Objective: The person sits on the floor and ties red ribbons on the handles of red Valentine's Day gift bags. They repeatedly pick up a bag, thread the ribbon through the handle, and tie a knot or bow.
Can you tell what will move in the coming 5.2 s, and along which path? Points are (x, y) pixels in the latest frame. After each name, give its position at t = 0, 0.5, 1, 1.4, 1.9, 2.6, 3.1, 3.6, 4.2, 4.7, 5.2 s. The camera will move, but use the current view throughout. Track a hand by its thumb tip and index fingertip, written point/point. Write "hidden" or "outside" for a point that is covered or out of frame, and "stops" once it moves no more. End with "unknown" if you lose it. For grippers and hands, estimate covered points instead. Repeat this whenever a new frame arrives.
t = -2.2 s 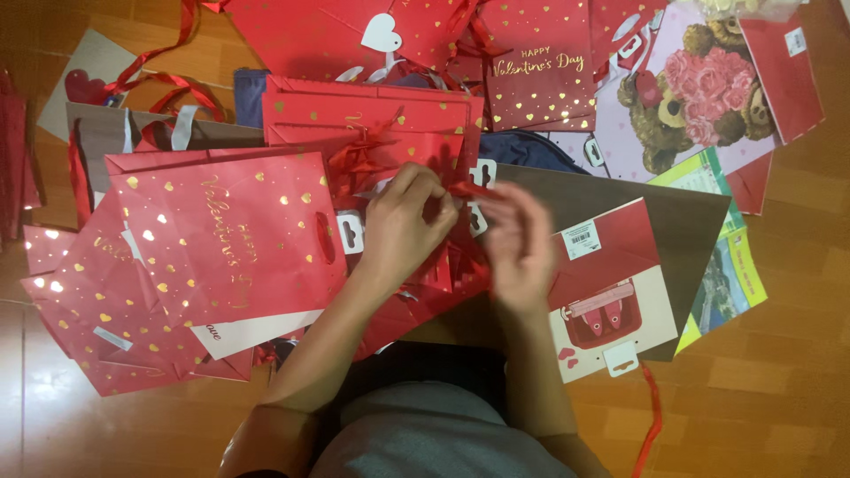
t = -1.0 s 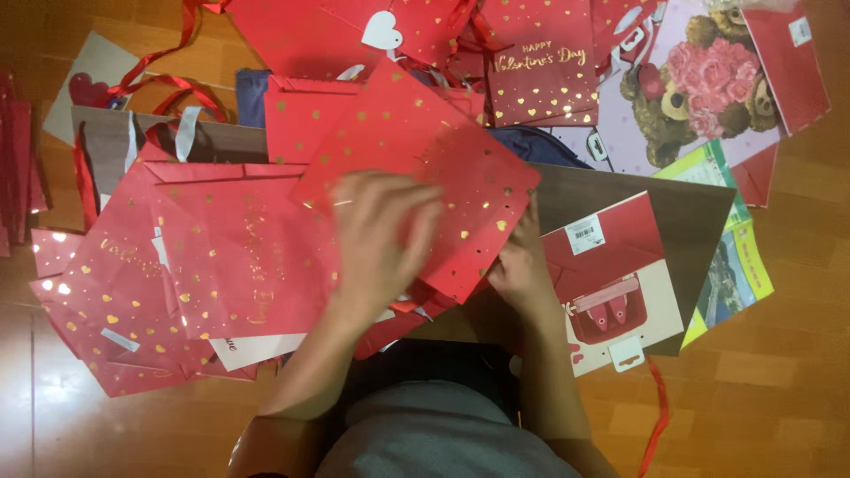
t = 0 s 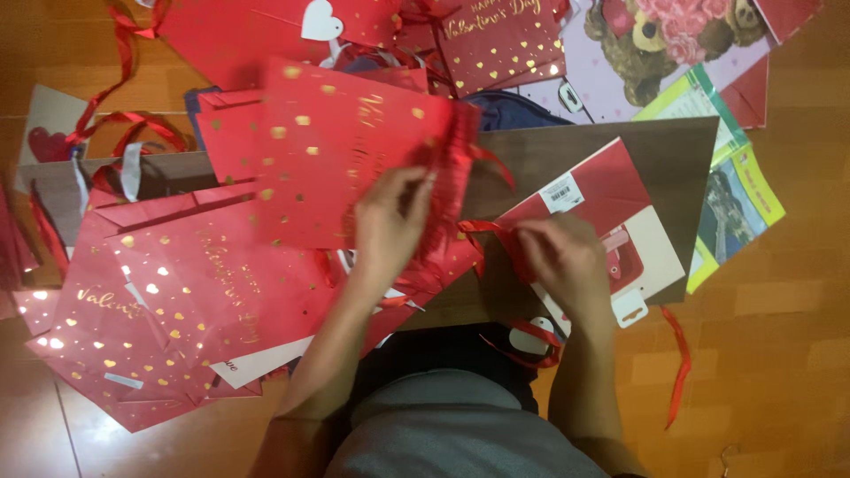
red Valentine's gift bag with gold hearts: (359, 159) (332, 160) (414, 185) (476, 227) (469, 220) (421, 168) (425, 174) (423, 176) (429, 171) (432, 171) (436, 170)
red ribbon: (502, 236) (509, 248) (514, 332) (522, 328) (512, 337) (584, 174) (550, 173) (550, 191) (515, 213) (500, 214) (476, 196)
left hand: (427, 180)/(420, 169) (410, 175)/(402, 163) (482, 228)/(478, 211) (529, 278)/(532, 259) (513, 264)/(515, 247) (474, 189)/(469, 180) (481, 196)/(480, 187) (481, 197)/(480, 187) (492, 201)/(487, 189) (497, 222)/(499, 206) (408, 168)/(405, 162)
right hand: (522, 235)/(521, 223) (517, 251)/(519, 244) (538, 322)/(538, 318) (548, 317)/(549, 309) (544, 315)/(557, 315) (587, 182)/(600, 173) (553, 179)/(558, 177) (540, 182)/(550, 179) (519, 213)/(526, 214) (510, 214)/(519, 211) (512, 202)/(521, 193)

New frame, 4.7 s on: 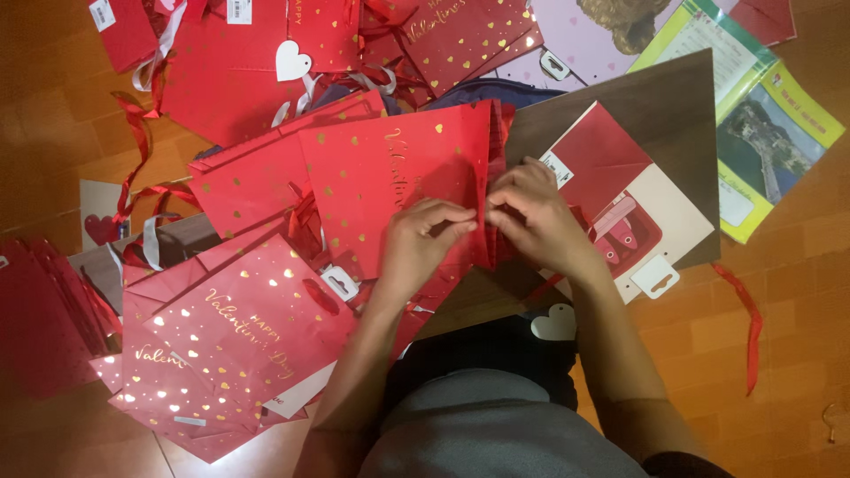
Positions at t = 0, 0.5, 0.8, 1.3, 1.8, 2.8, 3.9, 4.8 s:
red Valentine's gift bag with gold hearts: (398, 193) (407, 188) (400, 191) (395, 194) (401, 206) (447, 185) (263, 326) (310, 215)
stack of small red Valentine's gift bags: (250, 329) (250, 329) (250, 329) (250, 329) (250, 329) (250, 329) (247, 338) (286, 236)
red ribbon: (481, 216) (435, 210) (435, 235) (470, 224) (472, 236) hidden (323, 281) (412, 198)
left hand: (474, 227)/(472, 211) (356, 202)/(354, 197) (412, 179)/(416, 163) (463, 186)/(458, 180) (484, 199)/(472, 194) (442, 230)/(438, 218) (299, 276)/(222, 230) (336, 224)/(280, 176)
right hand: (488, 216)/(496, 211) (491, 203)/(499, 191) (492, 207)/(493, 165) (489, 211)/(486, 173) (503, 197)/(493, 177) (542, 198)/(549, 200) (352, 314)/(343, 251) (408, 202)/(411, 170)

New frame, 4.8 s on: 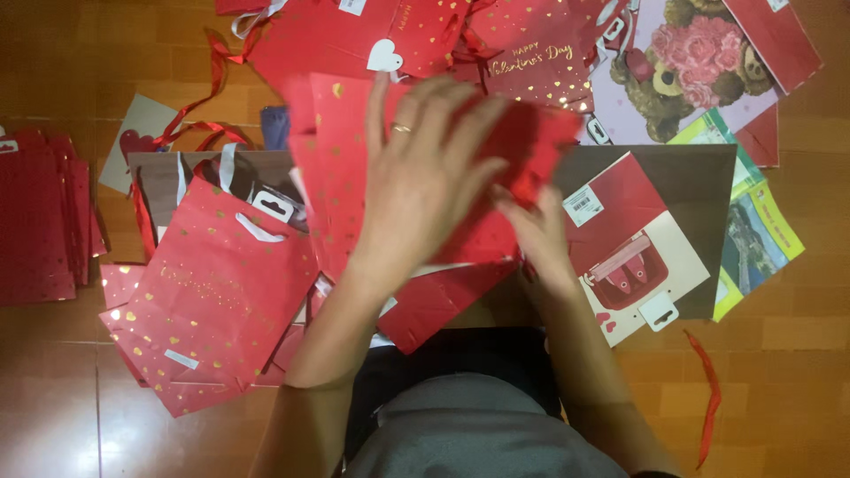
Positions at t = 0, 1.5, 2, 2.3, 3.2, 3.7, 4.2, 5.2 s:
cream and red 'Packed with Love' gift bag: (624, 250) (624, 250) (624, 250) (624, 250) (624, 250) (624, 250) (624, 250) (625, 275)
bunch of red ribbons: hidden hidden (448, 97) (431, 97) (444, 88) (459, 35) (525, 163) (517, 249)
white ribbon: hidden hidden (438, 87) (434, 99) (454, 89) (512, 40) (562, 133) (541, 223)
left hand: (493, 171)/(487, 110) (462, 217)/(453, 173) (427, 133)/(426, 108) (417, 135)/(424, 121) (440, 127)/(429, 67) (439, 75)/(457, 32) (483, 184)/(521, 120) (492, 245)/(496, 201)
right hand: (495, 195)/(505, 170) (517, 199)/(544, 157) (476, 131)/(469, 111) (468, 114)/(452, 104) (456, 101)/(446, 96) (503, 52)/(485, 34) (584, 169)/(571, 158) (619, 243)/(655, 214)

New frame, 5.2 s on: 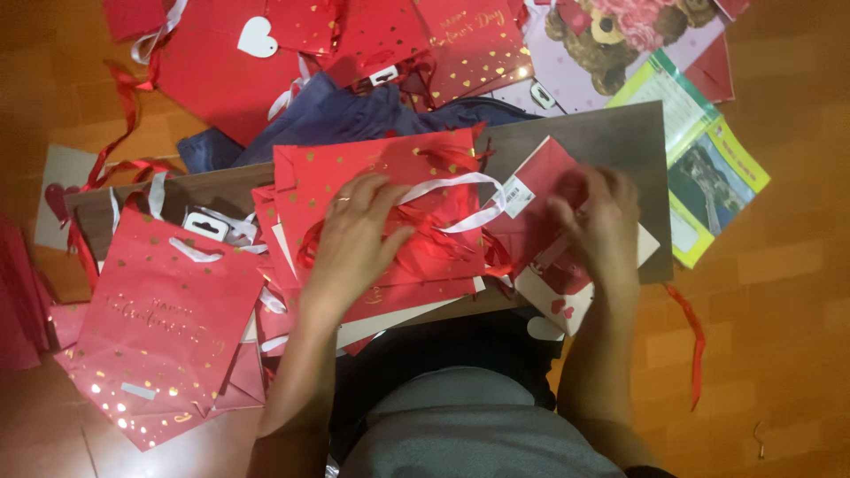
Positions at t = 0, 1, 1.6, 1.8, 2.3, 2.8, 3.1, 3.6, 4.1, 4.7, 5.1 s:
cream and red 'Packed with Love' gift bag: (564, 236) (611, 191) (350, 216) (345, 211) (345, 211) (342, 201) (343, 201) (344, 199) (347, 204) (361, 213) (360, 212)
bunch of red ribbons: (412, 239) (317, 318) stops
white ribbon: (454, 202) (430, 208) (379, 274) (373, 233) (396, 229) (489, 273) (429, 229) (411, 228) (402, 225) (398, 221) (396, 216)
left hand: (409, 233)/(402, 187) (398, 252)/(387, 246) (385, 276)/(391, 267) (355, 213)/(373, 198) (373, 208)/(385, 203) (434, 246)/(406, 188) (395, 231)/(391, 207) (398, 234)/(400, 221) (385, 232)/(385, 232) (392, 192)/(391, 171) (407, 193)/(387, 179)
right hand: (549, 206)/(580, 170) (726, 177)/(733, 178) (360, 149)/(356, 135) (390, 214)/(379, 208) (412, 255)/(418, 250) (496, 226)/(497, 220) (420, 228)/(422, 219) (418, 232)/(417, 222) (426, 213)/(435, 205) (436, 219)/(441, 198) (430, 222)/(428, 200)

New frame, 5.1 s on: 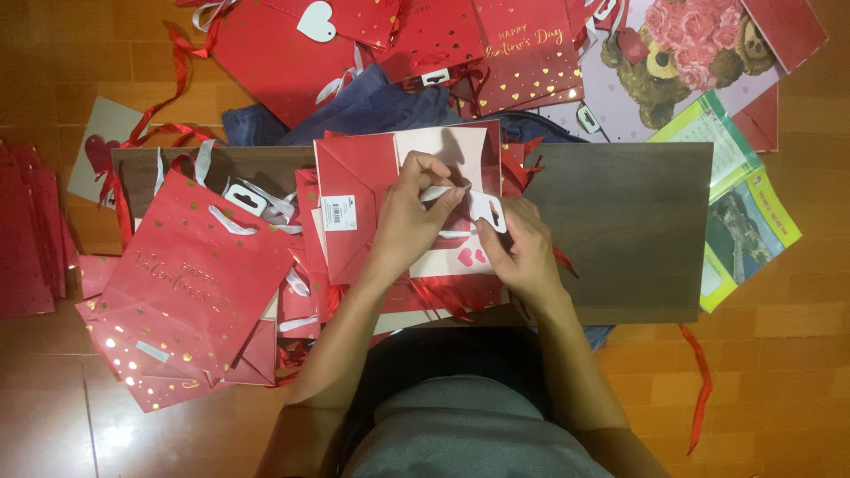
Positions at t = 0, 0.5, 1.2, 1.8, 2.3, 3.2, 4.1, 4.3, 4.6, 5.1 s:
cream and red 'Packed with Love' gift bag: (409, 203) (409, 222) (407, 221) (410, 220) (408, 231) (418, 122) stops
white ribbon: (445, 212) (450, 220) (467, 221) (474, 214) (472, 231) (500, 170) stops
red ribbon: hidden hidden hidden hidden hidden (499, 230) (504, 251) (508, 243) (470, 233) (444, 205)
left hand: (459, 192)/(442, 175) (470, 200)/(459, 177) (450, 173)/(455, 168) (446, 176)/(454, 170) (432, 188)/(442, 181) (468, 216)/(453, 157) (433, 193)/(432, 184) (432, 188)/(432, 183) (431, 192)/(431, 190) (429, 194)/(437, 192)
right hand: (479, 224)/(480, 202) (497, 200)/(487, 185) (511, 195)/(502, 179) (519, 184)/(517, 181) (506, 218)/(509, 189) (498, 235)/(493, 222) (497, 268)/(501, 258) (523, 243)/(526, 231) (479, 218)/(487, 208) (448, 201)/(455, 187)

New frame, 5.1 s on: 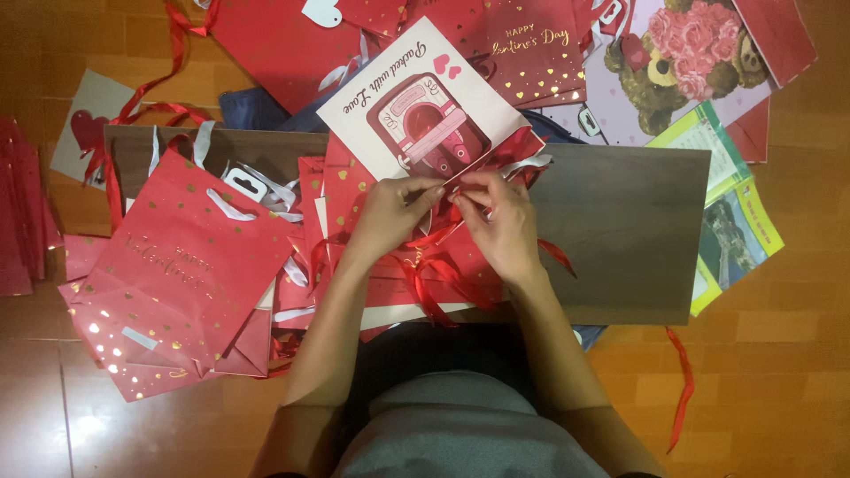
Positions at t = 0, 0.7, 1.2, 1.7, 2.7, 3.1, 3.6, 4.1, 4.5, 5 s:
cream and red 'Packed with Love' gift bag: (425, 119) (427, 121) (429, 123) (433, 138) (426, 149) (424, 148) (418, 147) (412, 159) stops
red ribbon: (454, 202) (454, 196) (454, 196) (460, 200) (449, 210) (459, 209) (476, 201) (464, 213) (462, 208) (478, 197)
left hand: (439, 191)/(447, 189) (439, 194)/(444, 185) (442, 198)/(443, 193) (436, 184)/(437, 176) (391, 170)/(411, 169) (467, 175)/(471, 159) (471, 187)/(466, 189) (492, 190)/(468, 188) (465, 158)/(467, 179) (466, 165)/(465, 181)
right hand: (459, 198)/(467, 185) (458, 197)/(464, 192) (469, 190)/(473, 192) (487, 186)/(499, 182) (485, 195)/(494, 185) (487, 198)/(502, 159) (482, 202)/(495, 165) (497, 202)/(486, 187) (521, 180)/(513, 177) (538, 178)/(551, 151)

